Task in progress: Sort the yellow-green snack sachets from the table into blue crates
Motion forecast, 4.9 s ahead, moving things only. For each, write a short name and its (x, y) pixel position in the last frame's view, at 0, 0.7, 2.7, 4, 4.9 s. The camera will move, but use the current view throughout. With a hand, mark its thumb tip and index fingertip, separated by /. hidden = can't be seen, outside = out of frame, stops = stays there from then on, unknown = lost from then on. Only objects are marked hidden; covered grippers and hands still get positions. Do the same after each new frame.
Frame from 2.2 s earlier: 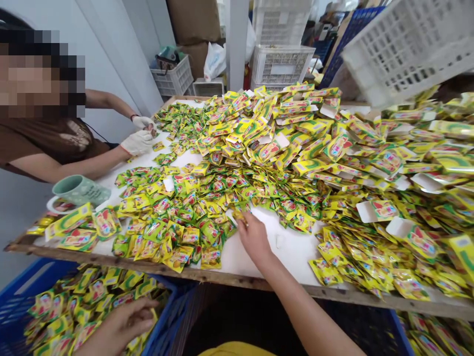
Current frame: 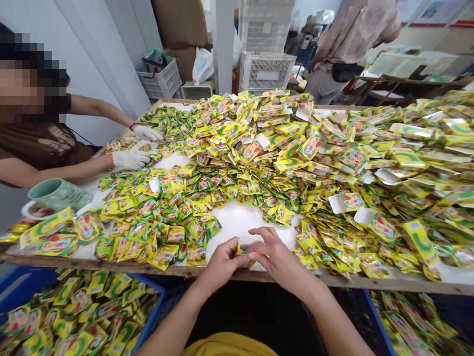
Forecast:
bunch of green sachets: hidden hidden (257, 228) (254, 214) (258, 249)
small yellow snack box: hidden hidden hidden (245, 233) (255, 256)
left hand: (252, 254)/(248, 253) (240, 242)/(243, 234) unknown
right hand: (253, 249)/(248, 254) (248, 238)/(246, 234) (263, 231)/(262, 223) (256, 217)/(256, 210) (268, 250)/(257, 251)

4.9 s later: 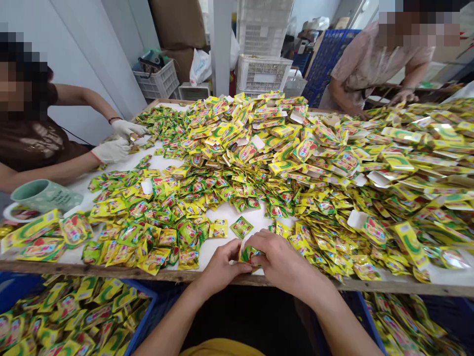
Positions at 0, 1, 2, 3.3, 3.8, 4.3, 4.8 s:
small yellow snack box: (247, 260) (247, 258) (247, 260) (247, 261) (152, 322) hidden hidden
bunch of yellow-green sachets: hidden hidden hidden (262, 252) (262, 252) (261, 257) (263, 262)
left hand: (255, 266)/(251, 256) (245, 250)/(247, 244) (245, 256)/(250, 254) (244, 269)/(253, 258) (166, 306)/(173, 300) (190, 284)/(201, 276) (277, 167)/(272, 160)
right hand: (260, 253)/(249, 255) (253, 249)/(248, 242) (255, 255)/(253, 257) (259, 263)/(252, 266) (309, 244)/(304, 235) (267, 257)/(254, 248) (275, 267)/(262, 256)

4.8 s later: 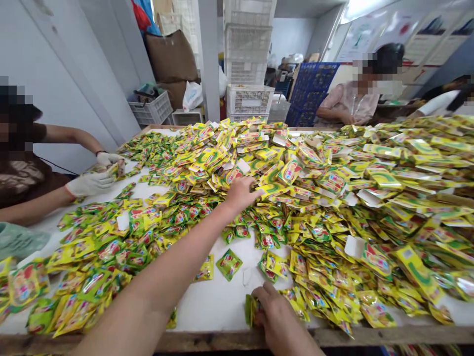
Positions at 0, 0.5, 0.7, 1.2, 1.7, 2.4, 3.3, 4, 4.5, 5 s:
bunch of yellow-green sachets: (253, 311) (292, 260) (254, 268) (220, 307) hidden hidden hidden hidden hidden hidden
small yellow snack box: (265, 190) (250, 265) (240, 289) (220, 314) (220, 312) (221, 310) (220, 321) (211, 317) hidden hidden
bunch of yellow sachets: hidden hidden hidden hidden hidden hidden (270, 276) (272, 269) (268, 264) (249, 274)
left hand: (263, 192)/(258, 185) (251, 264)/(251, 257) (239, 288)/(237, 287) (236, 319)/(235, 304) unknown
right hand: (269, 316)/(252, 300) (293, 262)/(294, 252) (257, 272)/(254, 263) (239, 309)/(229, 315) (234, 298)/(233, 296) (227, 291)/(228, 286) (231, 308)/(226, 305) (282, 270)/(279, 265) (269, 259)/(272, 256) (256, 275)/(245, 268)

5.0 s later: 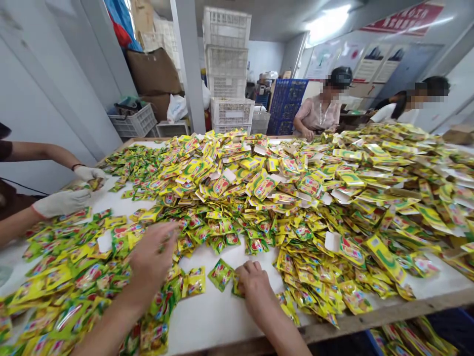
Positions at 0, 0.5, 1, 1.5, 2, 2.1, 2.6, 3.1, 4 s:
bunch of yellow sachets: (240, 284) (239, 292) (241, 285) (223, 312) (225, 292) (224, 292) (212, 314) (203, 329) hidden
small yellow snack box: hidden (236, 194) (218, 302) (206, 338) (225, 335) (225, 321) (215, 336) (207, 337) (208, 332)
right hand: (247, 285)/(236, 278) (241, 298)/(239, 289) (241, 273)/(243, 265) (222, 305)/(223, 298) (234, 282)/(227, 281) (232, 285)/(227, 290) (222, 309)/(212, 309) (217, 316)/(205, 329) (222, 330)/(217, 318)

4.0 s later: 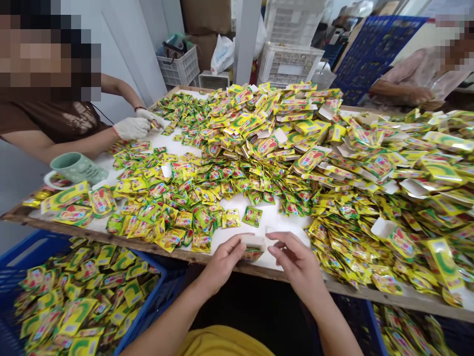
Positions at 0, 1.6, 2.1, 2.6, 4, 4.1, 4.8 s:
small yellow snack box: (252, 249) (213, 259) hidden hidden hidden hidden hidden
green snack sachet: (253, 216) (253, 216) (270, 213) (255, 213) hidden hidden hidden
yellow snack sachet: (231, 219) (231, 219) (285, 217) (253, 218) (284, 218) (287, 218) (260, 234)
small yellow snack box: hidden hidden hidden hidden (281, 218) (274, 226) (259, 247)
left hand: (247, 246)/(256, 243) (206, 255)/(209, 243) unknown
right hand: (264, 251)/(259, 244) (238, 230)/(233, 220) (272, 215)/(275, 216) (252, 208)/(259, 211) unknown

